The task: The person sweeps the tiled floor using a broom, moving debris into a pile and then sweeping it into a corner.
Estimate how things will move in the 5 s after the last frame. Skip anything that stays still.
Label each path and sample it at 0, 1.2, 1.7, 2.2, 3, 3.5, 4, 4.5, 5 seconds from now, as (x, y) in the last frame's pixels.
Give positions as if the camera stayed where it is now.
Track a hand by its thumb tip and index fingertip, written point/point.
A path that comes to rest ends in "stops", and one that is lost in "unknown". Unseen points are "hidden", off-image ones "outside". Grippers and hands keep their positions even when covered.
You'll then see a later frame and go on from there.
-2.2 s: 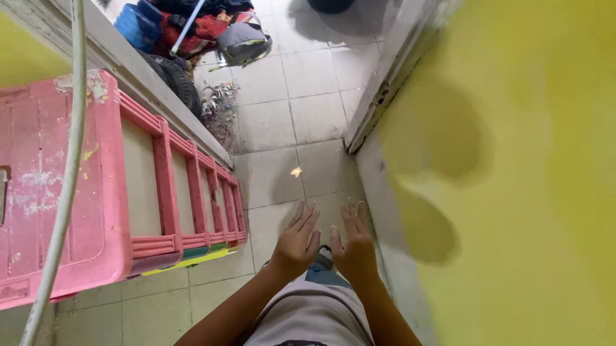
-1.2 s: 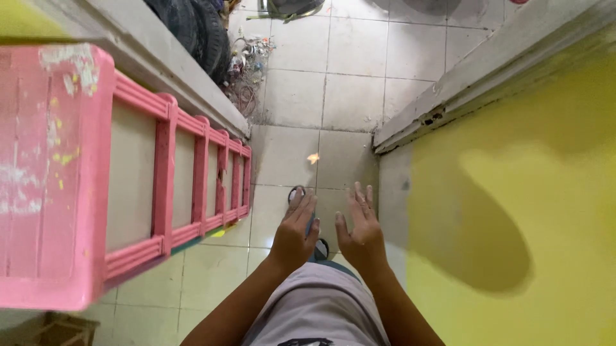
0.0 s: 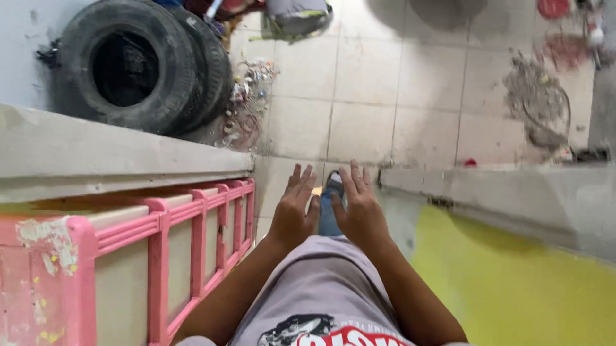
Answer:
blue broom with long pale handle: (216, 7) (216, 7) (216, 7) (216, 7) (216, 7) (216, 7) (216, 7) outside outside
left hand: (315, 199)/(314, 177) (282, 80)/(277, 57) (255, 28)/(250, 10) outside outside outside (222, 22)/(213, 23) (228, 34)/(215, 31) (223, 6)/(217, 7)
right hand: (332, 196)/(342, 169) (291, 71)/(296, 43) (277, 20)/outside outside outside outside (224, 16)/(225, 4) (228, 17)/(220, 4) outside

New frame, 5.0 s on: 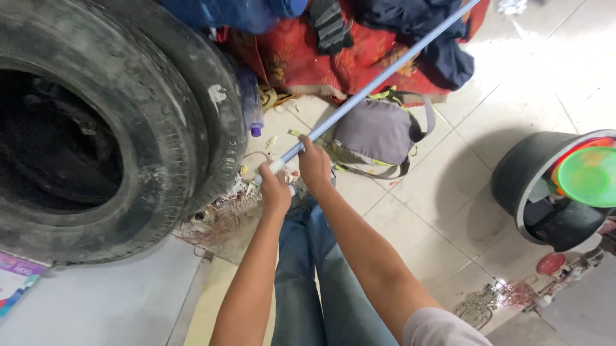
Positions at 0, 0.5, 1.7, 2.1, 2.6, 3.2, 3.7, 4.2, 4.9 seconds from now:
blue broom with long pale handle: (393, 69) (436, 125) outside outside outside outside outside outside outside
left hand: (281, 171)/(271, 161) (303, 270)/(283, 253) outside outside outside outside outside unknown
right hand: (300, 152)/(300, 138) (325, 227)/(323, 208) outside outside outside outside outside outside outside

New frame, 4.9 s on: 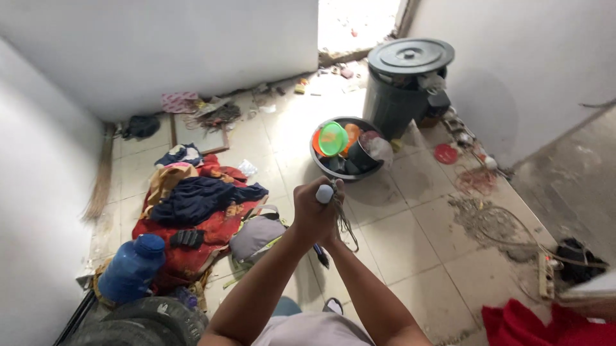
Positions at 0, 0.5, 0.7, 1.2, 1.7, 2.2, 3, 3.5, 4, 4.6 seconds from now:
blue broom with long pale handle: (322, 202) (343, 211) (345, 218) (365, 264) (409, 331) outside outside outside outside outside
left hand: (339, 187)/(332, 198) (370, 198)/(354, 205) (370, 212)/(354, 217) (382, 274)/(375, 268) outside outside outside outside outside outside
right hand: (337, 187)/(326, 195) (350, 214)/(341, 214) (358, 225)/(348, 222) (388, 280)/(378, 270) outside/(416, 339) outside outside outside outside outside

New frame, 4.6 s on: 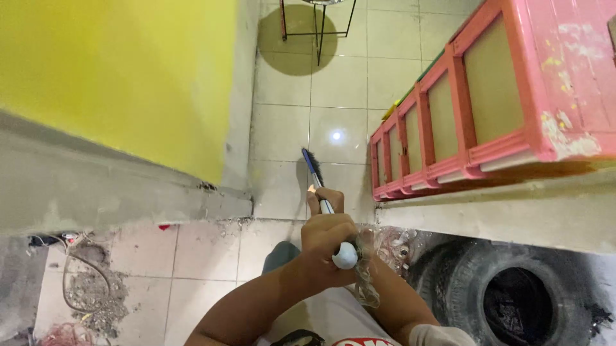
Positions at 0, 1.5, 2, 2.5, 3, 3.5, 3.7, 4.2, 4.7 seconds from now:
blue broom with long pale handle: (324, 203) outside outside outside outside outside outside outside outside
left hand: (373, 250)/(357, 241) outside outside outside outside outside outside outside outside
right hand: (341, 214)/(340, 217) (372, 13)/(351, 25) outside outside outside outside outside outside outside

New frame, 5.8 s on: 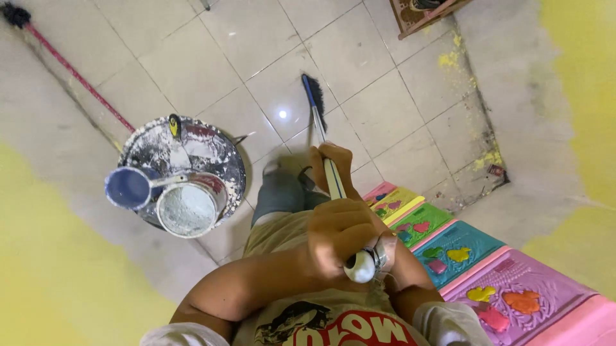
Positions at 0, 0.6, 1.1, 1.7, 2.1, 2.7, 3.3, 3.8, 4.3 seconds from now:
blue broom with long pale handle: (330, 171) (355, 87) (415, 68) (515, 58) (557, 59) (606, 6) outside outside outside
left hand: (395, 232)/(373, 243) (417, 129)/(389, 133) (488, 85)/(459, 82) (609, 62)/(581, 68) outside outside outside outside outside
right hand: (312, 147)/(324, 162) (334, 85)/(339, 104) (381, 68)/(379, 94) (461, 53)/(455, 77) (505, 52)/(494, 76) (530, 27)/(525, 40) (568, 75)/(560, 85) (609, 105)/(598, 113) outside/(611, 99)

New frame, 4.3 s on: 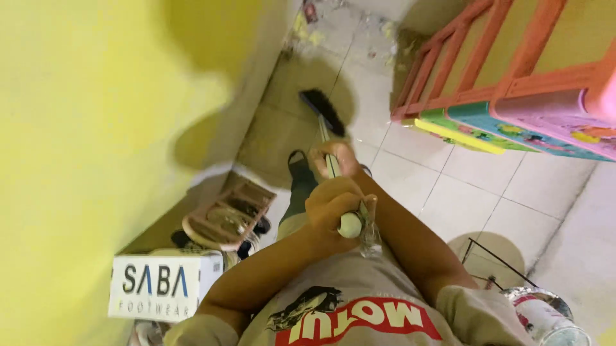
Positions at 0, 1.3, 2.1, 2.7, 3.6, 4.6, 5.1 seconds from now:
blue broom with long pale handle: (330, 160) (334, 111) (427, 23) (406, 8) (388, 10) (377, 37) (367, 39)
left hand: (376, 193)/(360, 205) (347, 181)/(325, 170) (442, 68)/(439, 58) (408, 58)/(387, 46) (395, 26)/(375, 10) (380, 65)/(376, 62) (382, 54)/(374, 45)
right hand: (314, 150)/(321, 155) (330, 117)/(333, 104) (405, 37)/(412, 25) (389, 16)/(392, 14) (382, 25)/(378, 28) (364, 48)/(363, 55) (352, 65)/(356, 68)

